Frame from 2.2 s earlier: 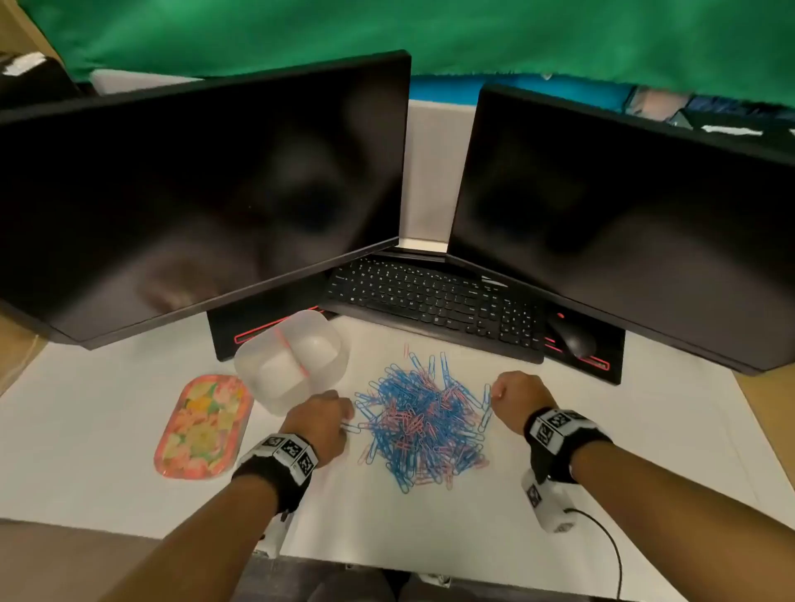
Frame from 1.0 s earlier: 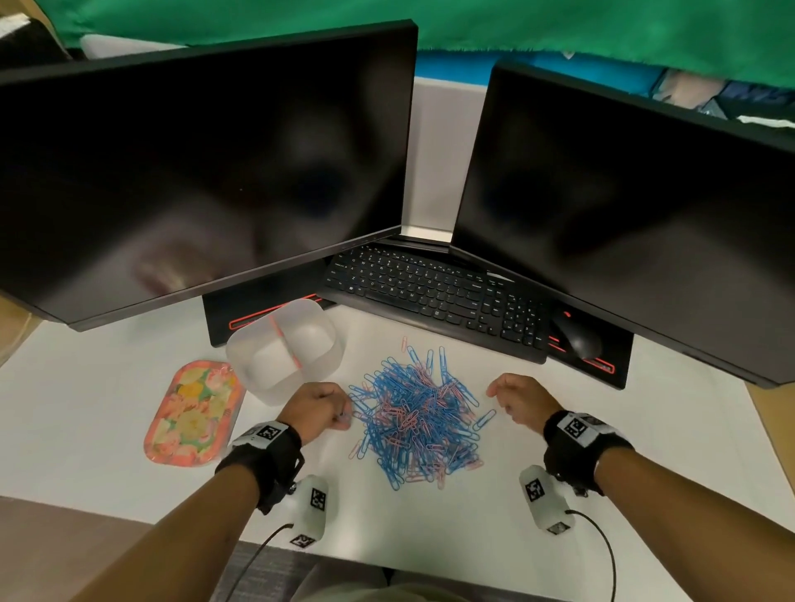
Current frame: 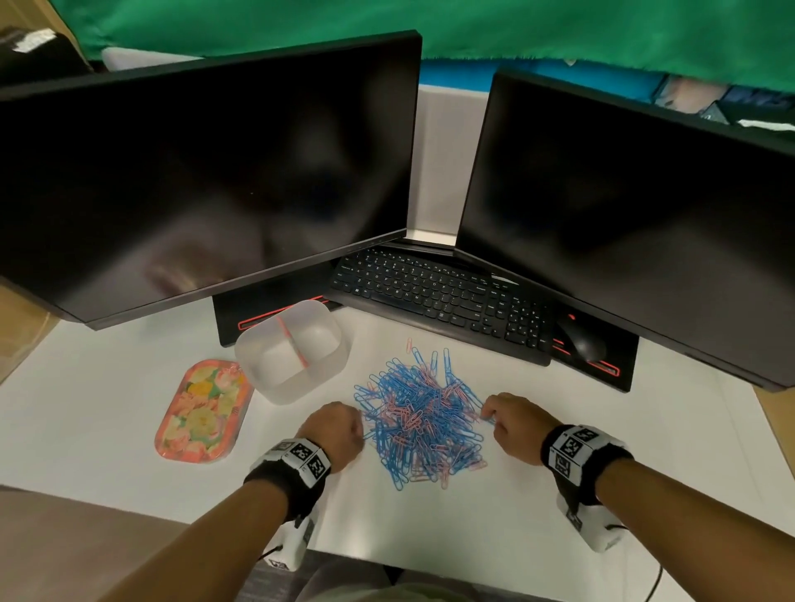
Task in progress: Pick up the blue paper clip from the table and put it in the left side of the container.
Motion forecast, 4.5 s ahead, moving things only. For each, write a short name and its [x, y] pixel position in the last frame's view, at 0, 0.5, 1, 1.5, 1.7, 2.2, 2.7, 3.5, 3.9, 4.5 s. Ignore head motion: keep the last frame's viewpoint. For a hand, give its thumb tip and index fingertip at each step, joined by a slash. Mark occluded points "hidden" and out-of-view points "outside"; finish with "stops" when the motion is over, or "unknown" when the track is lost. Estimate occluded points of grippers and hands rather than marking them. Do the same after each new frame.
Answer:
pile of blue and pink paper clips: [419, 421] [419, 421] [419, 421] [419, 421] [419, 421] [408, 417] [415, 409] [401, 413] stops
small bunch of blue paper clips: hidden [419, 388] [297, 350] [273, 360] stops
small bunch of blue paper clips: hidden hidden [270, 357] [287, 370] stops
left hand: [356, 437]/[354, 441] [337, 405]/[355, 390] [265, 345]/[278, 340] [263, 334]/[270, 328] [300, 340]/[318, 334] [384, 437]/[398, 423] [369, 451]/[387, 418] [372, 429]/[375, 429] [368, 420]/[369, 414] [363, 420]/[367, 423]
right hand: [499, 423]/[483, 418] [414, 377]/[408, 397] [283, 342]/[273, 346] [285, 331]/[274, 330] [338, 327]/[325, 333] [433, 462]/[411, 428] [442, 487]/[426, 430] [457, 353]/[451, 353] [457, 358]/[445, 355] [451, 350]/[448, 361]

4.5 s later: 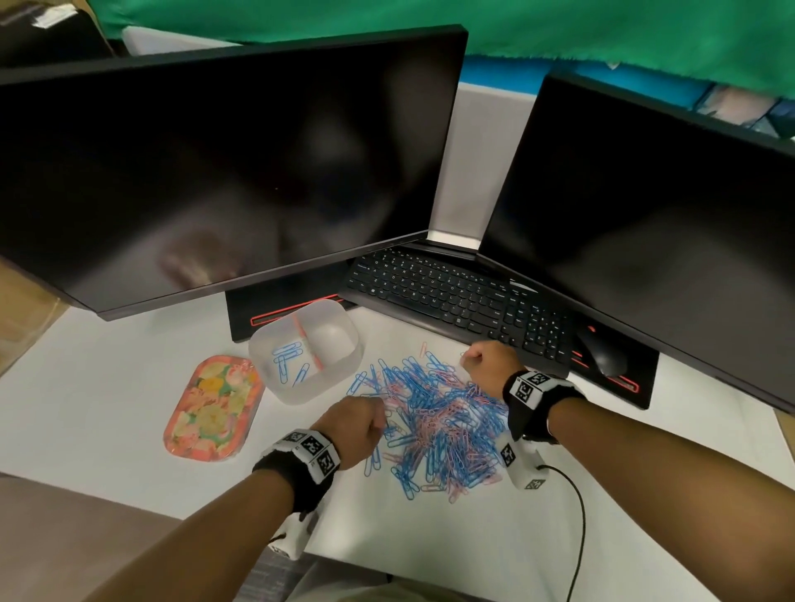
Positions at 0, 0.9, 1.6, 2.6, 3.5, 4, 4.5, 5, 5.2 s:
left hand: [377, 426]/[380, 428] [360, 422]/[367, 419] [365, 451]/[358, 453] [282, 346]/[287, 332] [355, 431]/[360, 428] [339, 413]/[354, 397] [340, 403]/[352, 400] [366, 407]/[376, 397] [369, 406]/[372, 404]
right hand: [468, 358]/[465, 369] [433, 395]/[419, 398] [398, 396]/[385, 397] [346, 335]/[332, 331] [391, 461]/[376, 466] [388, 462]/[362, 461] [392, 454]/[365, 451] [423, 421]/[408, 426] [420, 442]/[409, 447]

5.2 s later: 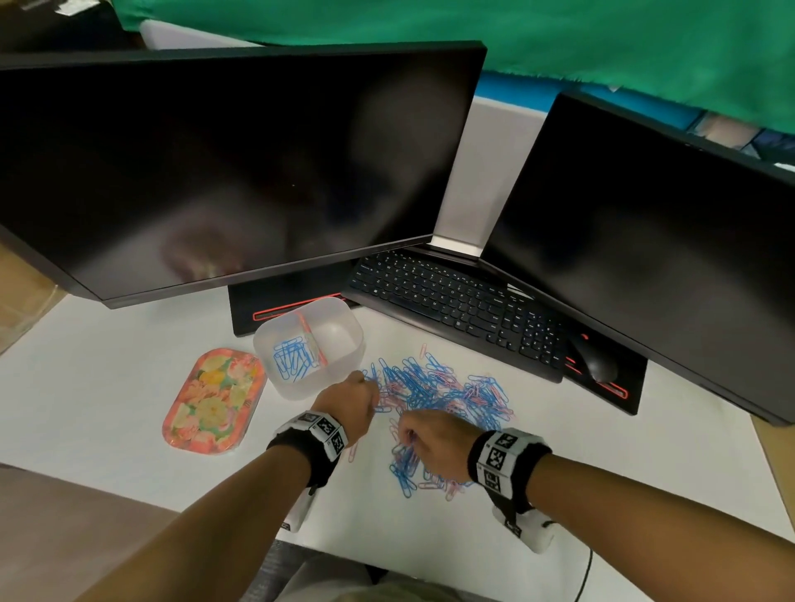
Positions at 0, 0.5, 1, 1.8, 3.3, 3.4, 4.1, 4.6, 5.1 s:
small bunch of blue paper clips: hidden hidden hidden hidden [389, 444] [393, 438] [423, 407] hidden hidden
left hand: [369, 404]/[372, 402] [360, 400]/[368, 390] [357, 392]/[360, 404] [285, 327]/[292, 327] [346, 396]/[351, 384] [345, 399]/[350, 387] [354, 392]/[370, 384] [363, 395]/[368, 387] [359, 403]/[361, 406]
right hand: [420, 439]/[409, 444] [414, 468]/[407, 473] [417, 430]/[397, 425] [311, 348]/[310, 360] [394, 440]/[394, 441] [401, 438]/[395, 439] [427, 405]/[425, 397] [433, 412]/[420, 413] [419, 397]/[407, 400]

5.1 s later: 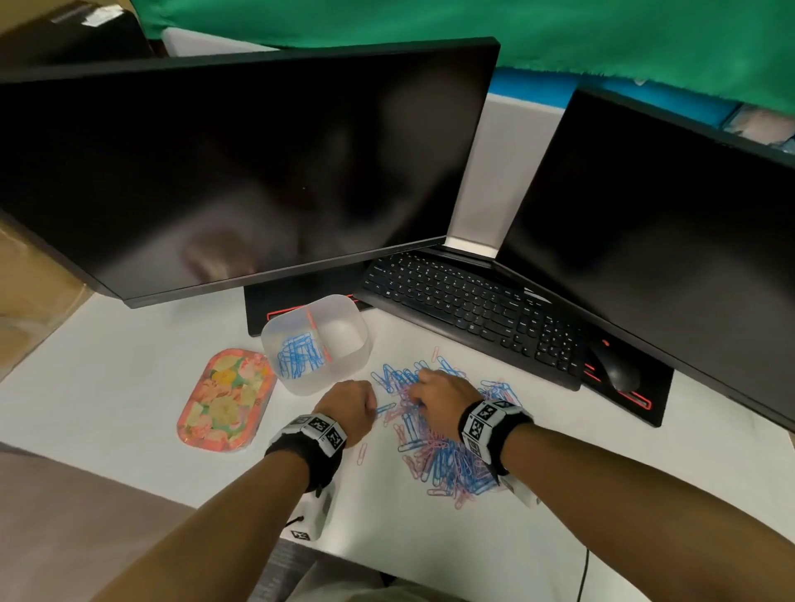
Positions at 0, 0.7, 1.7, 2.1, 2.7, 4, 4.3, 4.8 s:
small bunch of blue paper clips: hidden hidden [358, 369] [297, 356] [297, 356] hidden hidden hidden
left hand: [369, 406]/[371, 409] [375, 394]/[381, 405] [283, 326]/[289, 322] [258, 333]/[265, 328] [398, 406]/[409, 410] [406, 437]/[406, 433] [406, 435]/[404, 431] [398, 423]/[403, 426]
right hand: [430, 401]/[417, 403] [424, 408]/[419, 408] [350, 359]/[334, 359] [304, 321]/[297, 327] [470, 409]/[455, 412] [491, 477]/[487, 421] [531, 466]/[527, 424] [536, 477]/[528, 473]

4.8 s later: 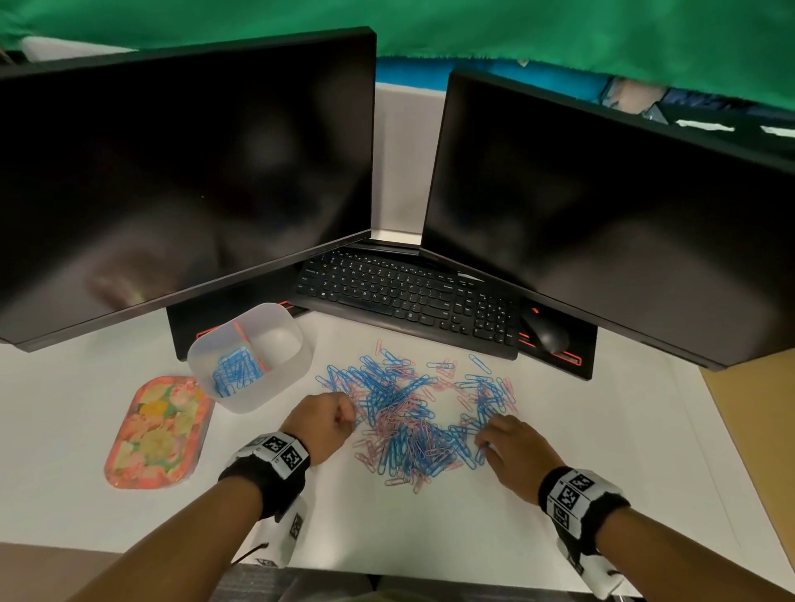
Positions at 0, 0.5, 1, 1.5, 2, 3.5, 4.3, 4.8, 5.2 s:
left hand: [346, 421]/[352, 424] [337, 405]/[355, 400] [347, 405]/[348, 412] [344, 418]/[347, 419] [330, 406]/[344, 398] [297, 391]/[303, 390] [329, 400]/[342, 384] [321, 405]/[348, 383] [325, 406]/[354, 382]
right hand: [485, 447]/[479, 446] [490, 451]/[493, 455] [504, 428]/[502, 439] [492, 446]/[497, 452] [465, 424]/[451, 416] [369, 351]/[362, 360] [480, 427]/[466, 427] [472, 427]/[456, 420] [476, 423]/[457, 412]

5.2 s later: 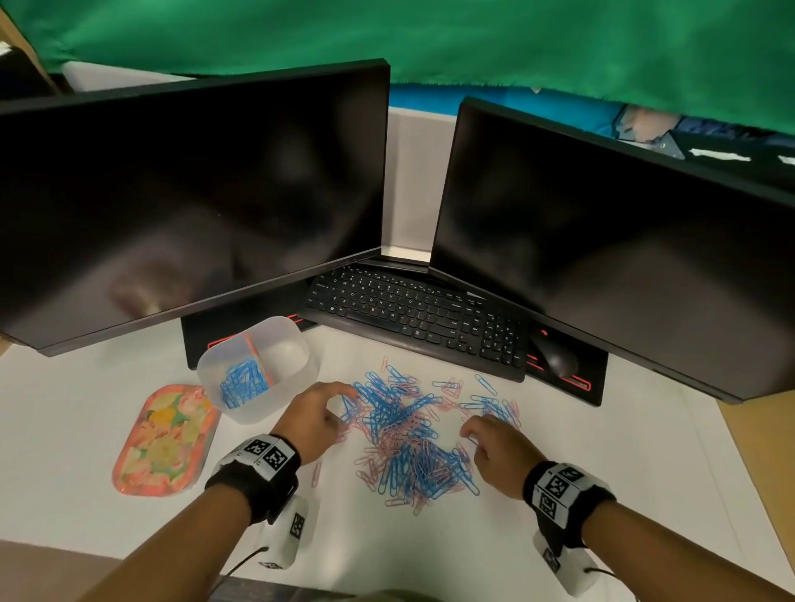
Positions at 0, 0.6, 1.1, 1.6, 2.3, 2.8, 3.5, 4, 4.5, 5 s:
left hand: [328, 422]/[358, 399] [328, 419]/[345, 417] [342, 406]/[351, 404] [293, 375]/[300, 354] [198, 361]/[201, 350] [313, 394]/[320, 390] [356, 467]/[374, 458] [371, 458]/[376, 460] [370, 446]/[376, 449] [355, 438]/[379, 431]
right hand: [479, 446]/[461, 434] [477, 439]/[481, 455] [471, 478]/[472, 474] [398, 396]/[409, 413] [247, 360]/[249, 367] [393, 376]/[384, 385] [444, 527]/[442, 468] [420, 468]/[401, 460] [421, 455]/[400, 447] [422, 453]/[402, 450]

